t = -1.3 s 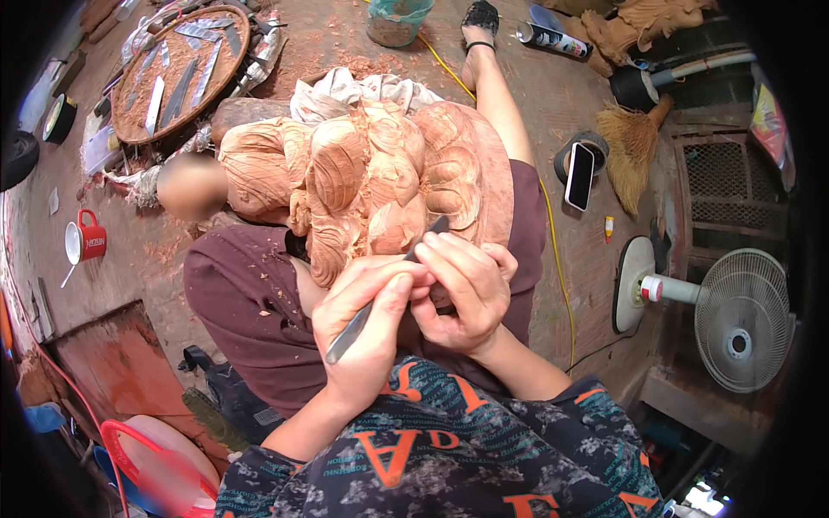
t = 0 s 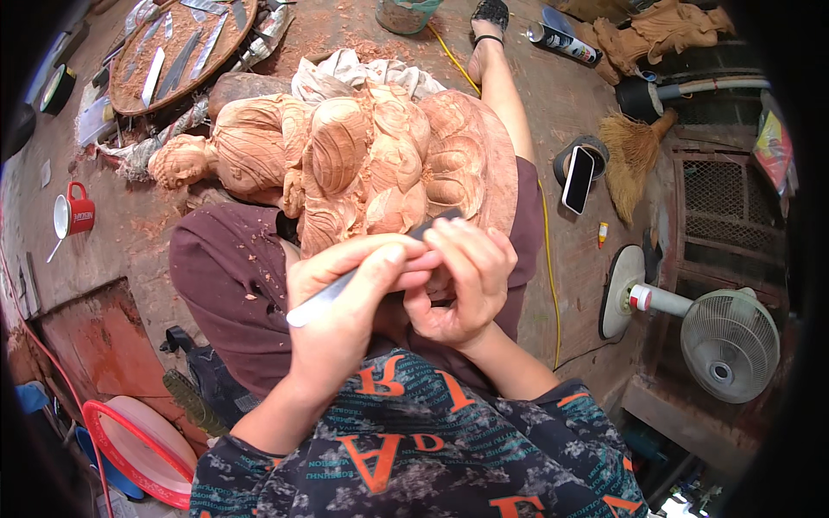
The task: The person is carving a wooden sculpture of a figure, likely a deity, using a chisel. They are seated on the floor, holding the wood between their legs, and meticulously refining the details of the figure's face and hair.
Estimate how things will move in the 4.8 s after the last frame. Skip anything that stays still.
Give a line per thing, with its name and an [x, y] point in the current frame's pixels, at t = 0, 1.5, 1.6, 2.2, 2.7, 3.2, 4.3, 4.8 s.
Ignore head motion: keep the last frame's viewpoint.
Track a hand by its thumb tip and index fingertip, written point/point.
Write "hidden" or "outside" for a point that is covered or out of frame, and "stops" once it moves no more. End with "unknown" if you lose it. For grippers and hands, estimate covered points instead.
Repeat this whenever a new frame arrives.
flat metal carving blade: [376, 265] [380, 264] [379, 261] [381, 260] [372, 266] [392, 265] [375, 273] [359, 159]
left hand: [399, 248]/[421, 241] [400, 263]/[418, 254] [395, 267]/[410, 260] [402, 261]/[417, 254] [383, 269]/[402, 258] [406, 266]/[428, 256] [398, 269]/[416, 261] [416, 173]/[421, 152]
right hand: [415, 271]/[428, 232] [420, 268]/[420, 232] [420, 265]/[418, 233] [422, 265]/[421, 229] [446, 269]/[456, 233] [439, 277]/[458, 238] [424, 274]/[422, 238] [456, 200]/[457, 175]

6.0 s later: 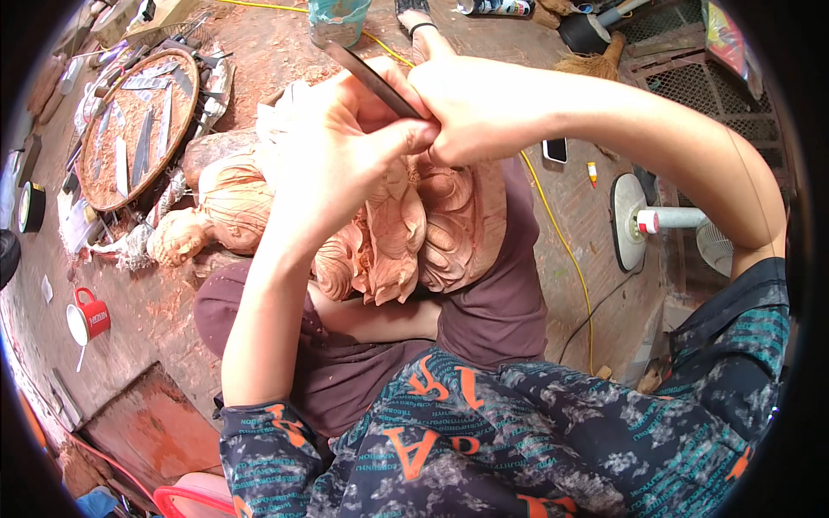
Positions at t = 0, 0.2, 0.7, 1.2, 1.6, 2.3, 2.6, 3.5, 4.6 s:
flat metal carving blade: [392, 98] [396, 112] [398, 127] [403, 113] [406, 114] [392, 104] [389, 100] [389, 107] [434, 282]
left hand: [425, 128]/[412, 109] [428, 140]/[417, 125] [434, 148]/[422, 139] [439, 139]/[420, 129] [439, 147]/[426, 137] [429, 126]/[422, 119] [425, 120]/[417, 115] [423, 124]/[413, 117] [449, 262]/[458, 247]
right hand: [435, 154]/[426, 131] [438, 159]/[440, 135] [429, 156]/[433, 129] [436, 155]/[436, 136] [440, 164]/[441, 143] [437, 172]/[423, 145] [433, 170]/[417, 144] [439, 174]/[432, 142] [482, 268]/[461, 209]

